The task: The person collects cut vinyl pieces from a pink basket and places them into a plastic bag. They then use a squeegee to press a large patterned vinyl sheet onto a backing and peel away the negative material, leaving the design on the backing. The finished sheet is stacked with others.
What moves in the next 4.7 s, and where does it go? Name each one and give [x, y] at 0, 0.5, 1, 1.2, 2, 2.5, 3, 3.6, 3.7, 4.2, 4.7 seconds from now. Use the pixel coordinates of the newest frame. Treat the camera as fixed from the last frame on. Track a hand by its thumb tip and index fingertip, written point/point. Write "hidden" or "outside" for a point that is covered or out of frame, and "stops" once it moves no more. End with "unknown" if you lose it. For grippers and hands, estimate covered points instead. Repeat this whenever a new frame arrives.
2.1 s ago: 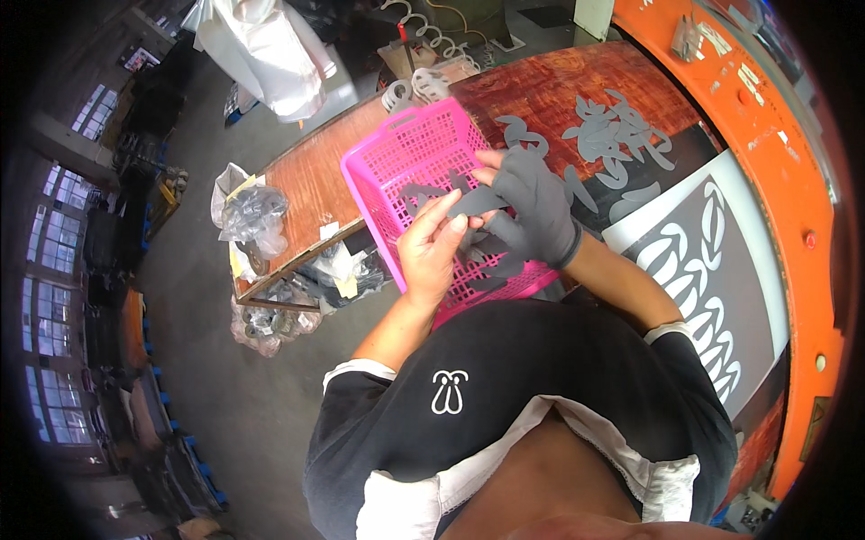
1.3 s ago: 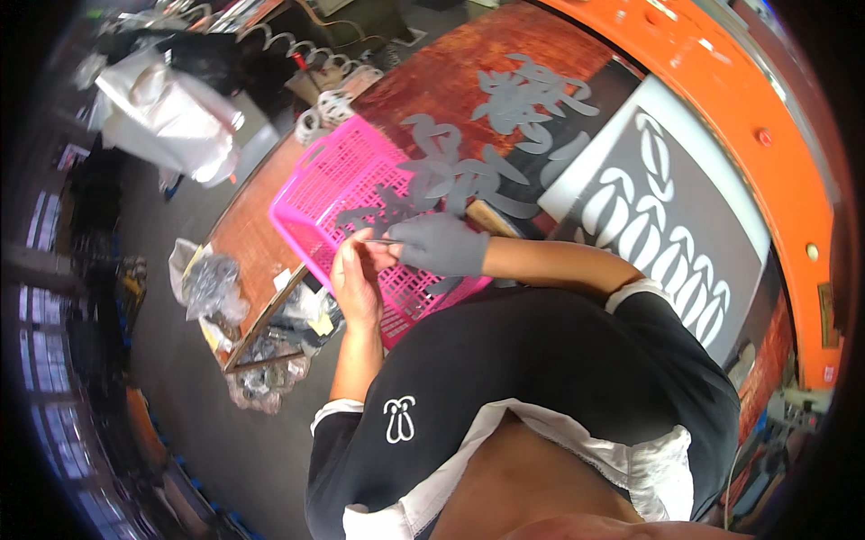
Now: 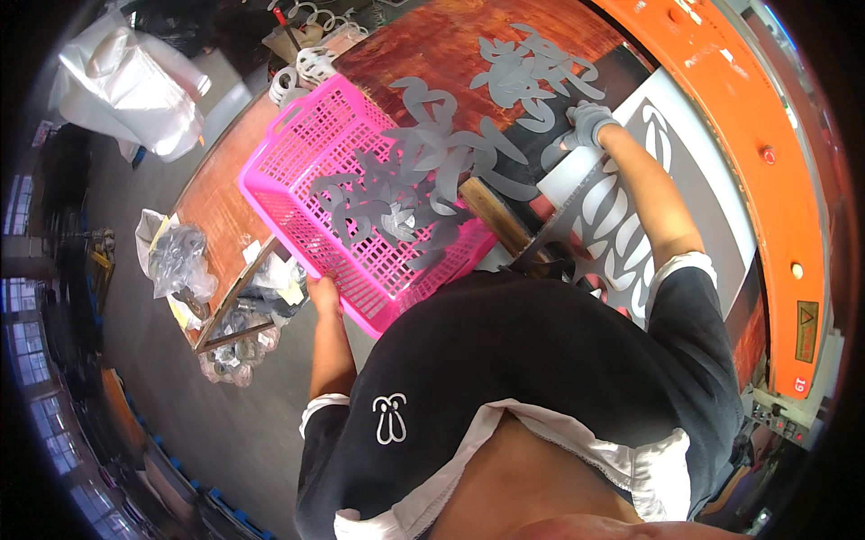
pile of gray cut vinyl pieces: [534, 74] [534, 74] [534, 74] [534, 74] [514, 81] [494, 78] [511, 99] [511, 99] [511, 99] [510, 101] [385, 196]
left hand: [332, 274]/[322, 258] [337, 273]/[327, 259] [337, 274]/[326, 259] [335, 277]/[322, 263] [336, 288]/[323, 275] [336, 285]/[326, 272] [341, 290]/[329, 279] [339, 288]/[333, 275] [339, 286]/[333, 274] [345, 281]/[337, 269] [344, 278]/[337, 264]
right hand: [566, 146]/[573, 120] [565, 156]/[570, 138] [462, 155]/[466, 144] [405, 167]/[392, 135] [520, 74]/[534, 59] [423, 129]/[428, 107] [524, 37]/[541, 32] [376, 137]/[381, 122] [361, 163]/[362, 148] [508, 72]/[526, 68] [374, 167]/[371, 153]

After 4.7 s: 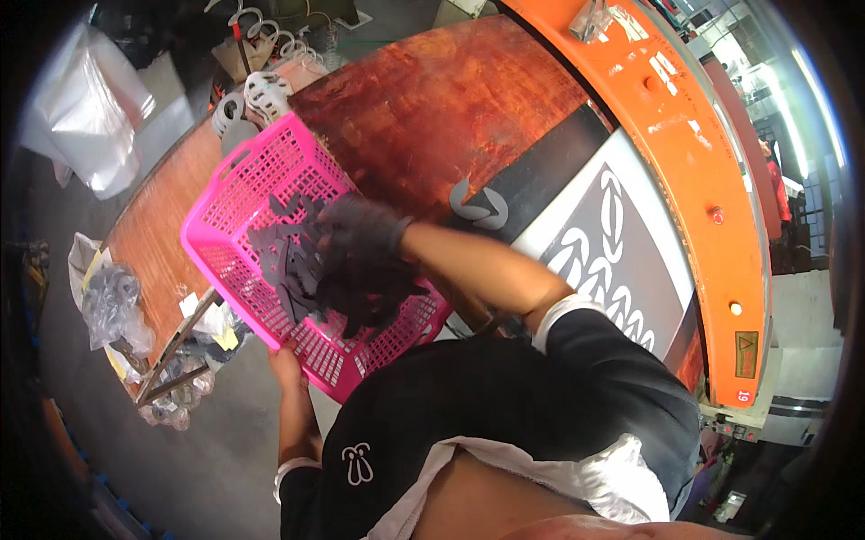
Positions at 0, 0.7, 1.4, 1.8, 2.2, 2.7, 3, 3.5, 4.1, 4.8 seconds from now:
pink plastic basket: [308, 263] [314, 258] [322, 252] [320, 253] [251, 319] [201, 263] [204, 227] [227, 214] [170, 234] [170, 234]
clear plastic bag: [132, 329] [132, 329] [132, 329] [132, 329] [132, 329] [132, 329] [132, 329] [150, 320] [135, 343] [143, 340]
pile of gray cut vinyl pieces: [345, 267] [337, 264] [332, 265] [322, 272] [258, 344] [218, 290] [212, 245] [217, 233] [185, 257] [185, 257]
left hand: [292, 340]/[284, 325] [298, 335]/[288, 319] [305, 329]/[294, 316] [299, 331]/[291, 319] [264, 405]/[249, 396] [204, 348]/[196, 347] [199, 280]/[204, 276] [161, 327]/[146, 317] [151, 351]/[149, 343] [150, 353]/[133, 353]
right hand: [333, 234]/[328, 214] [447, 215]/[452, 195] [458, 250]/[457, 239] [464, 244]/[462, 239] [459, 238]/[457, 233] [460, 234]/[457, 230] [464, 218]/[463, 213] [294, 248]/[303, 212] [154, 339]/[132, 326] [161, 321]/[163, 317]

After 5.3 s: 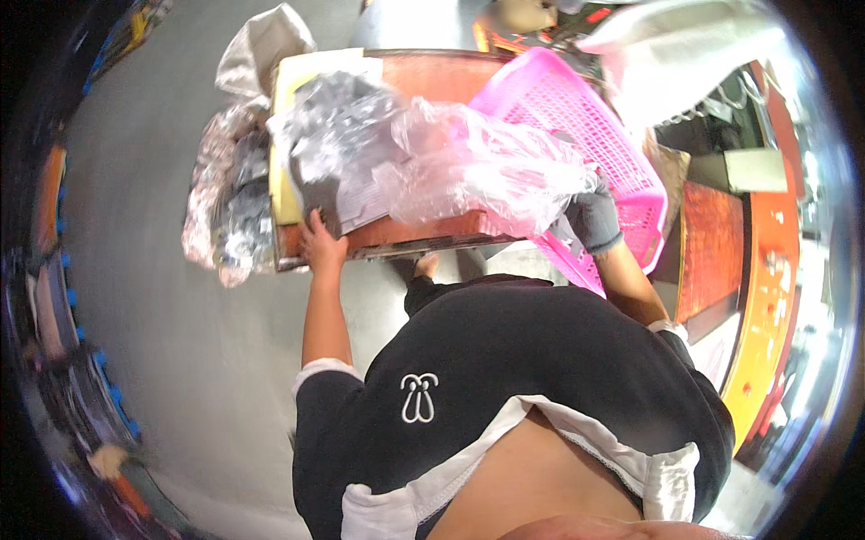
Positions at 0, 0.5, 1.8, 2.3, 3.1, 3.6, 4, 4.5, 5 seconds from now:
pink plastic basket: [581, 162] [581, 162] [581, 162] [581, 162] [581, 162] [581, 162] [591, 202] [575, 203] [488, 167]
clear plastic bag: [487, 169] [591, 177] [760, 217] [715, 212] [758, 194] [678, 197] [669, 210] [658, 220] [608, 185]
pile of gray cut vinyl pieces: [589, 212] [589, 212] [589, 212] [589, 212] [589, 212] [589, 212] [591, 203] [578, 209] [511, 177]
left hand: [344, 236]/[313, 208] [523, 131]/[528, 112] [680, 164]/[686, 156] [651, 224]/[658, 216] [710, 160]/[715, 161] [624, 150]/[620, 145] [613, 152]/[614, 144] [608, 153]/[604, 140] [545, 117]/[534, 99]
right hand: [571, 197]/[569, 167] [659, 176]/[669, 158] [741, 269]/[749, 259] [637, 238]/[664, 233] [708, 251]/[716, 251] [640, 249]/[636, 247] [622, 266]/[621, 268] [621, 254]/[614, 261] [600, 240]/[588, 238]

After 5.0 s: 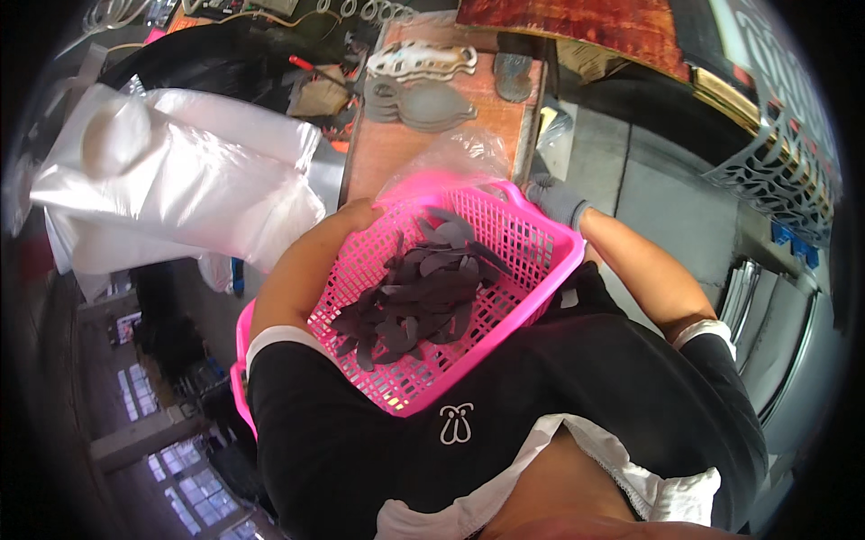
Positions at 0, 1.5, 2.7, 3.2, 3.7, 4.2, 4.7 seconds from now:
pink plastic basket: [412, 300] [377, 381] [351, 391] [366, 388] [365, 381] [374, 402] [364, 401]
clear plastic bag: [453, 162] [432, 219] [436, 226] [445, 221] [436, 215] [437, 241] [436, 233]
pile of gray cut vinyl pieces: [419, 294] [420, 289] [432, 275] [439, 260] [431, 255] [442, 251] [447, 235]
left hand: [385, 203]/[372, 202] [374, 235]/[357, 242] [376, 255]/[353, 257] [375, 251]/[358, 258] [364, 272]/[353, 273] [364, 302]/[360, 299] [361, 295]/[357, 294]
right hand: [520, 188]/[520, 191] [497, 276]/[497, 284] [489, 314]/[492, 310] [490, 286]/[495, 284] [489, 254]/[493, 254] [494, 271]/[497, 271] [490, 277]/[492, 277]

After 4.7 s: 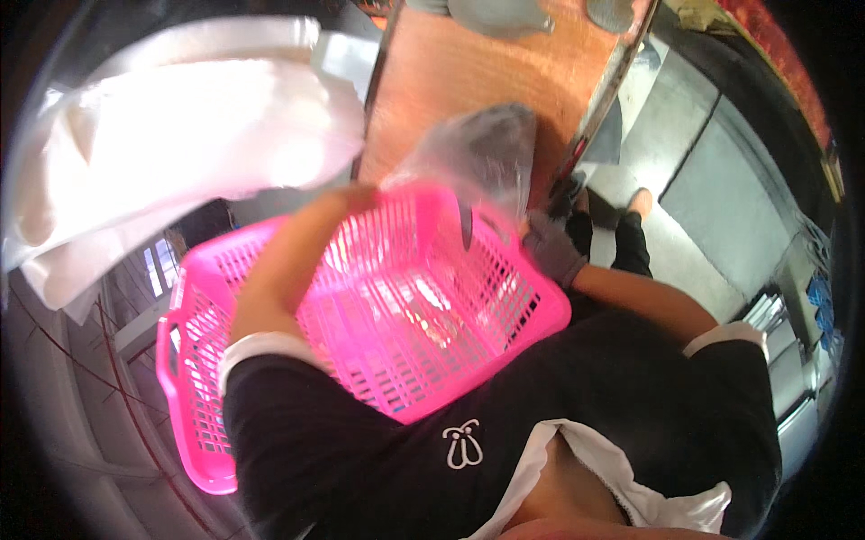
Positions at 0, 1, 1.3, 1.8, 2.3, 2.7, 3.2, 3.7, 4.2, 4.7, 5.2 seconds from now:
pink plastic basket: [372, 317] [376, 336] [369, 324] [386, 339] [389, 343] [383, 358] [395, 361] [415, 385] [389, 376] [374, 264] [446, 30]
clear plastic bag: [476, 155] [463, 170] [474, 164] [470, 162] [470, 164] [475, 153] [410, 161] [334, 166] [430, 164] stops
pile of gray cut vinyl pieces: [489, 146] [476, 153] [487, 152] [480, 151] [484, 151] [484, 132] [442, 155] [367, 159] [433, 149] stops
left hand: [382, 207]/[378, 203] [379, 228]/[376, 218] [388, 212]/[382, 200] [377, 222]/[369, 203] [380, 235]/[376, 208] [360, 236]/[346, 197] [329, 348]/[327, 340] [372, 403]/[372, 398] [335, 397]/[334, 390] [276, 247]/[278, 241] [323, 63]/[335, 57]
right hand: [526, 231]/[529, 229] [518, 225]/[519, 227] [528, 228]/[532, 230] [527, 214]/[525, 216] [530, 225]/[528, 227] [516, 166]/[509, 171] [369, 107]/[370, 113] [246, 170]/[257, 165] [521, 189]/[523, 194] [631, 203]/[626, 204] [723, 222]/[716, 220]

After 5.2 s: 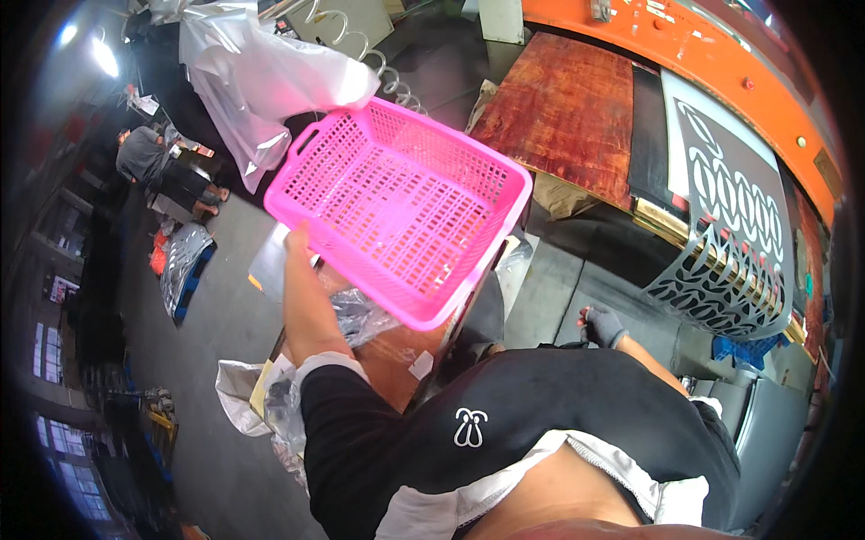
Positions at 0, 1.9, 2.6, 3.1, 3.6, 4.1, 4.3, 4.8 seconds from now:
pink plastic basket: [399, 209] [398, 229] stops
clear plastic bag: [358, 317] [348, 338] [359, 370] [383, 384] [383, 384] [358, 379] [348, 380] [289, 400]
pile of gray cut vinyl pieces: [358, 317] [345, 325] [371, 369] [369, 366] [367, 363] [365, 361] [369, 363] [353, 369]
left hand: [306, 217]/[312, 218] [396, 368]/[392, 370] [311, 372]/[298, 368] [528, 302]/[526, 277] [539, 373]/[527, 371] [355, 374]/[356, 379] [333, 368]/[330, 370] [357, 381]/[375, 383]
right hand: [584, 311]/[579, 314] [583, 354]/[585, 357] [609, 364]/[610, 365] [636, 389]/[634, 390] [621, 415]/[619, 418] [611, 342]/[608, 343] [560, 355]/[557, 357] [352, 327]/[358, 297]

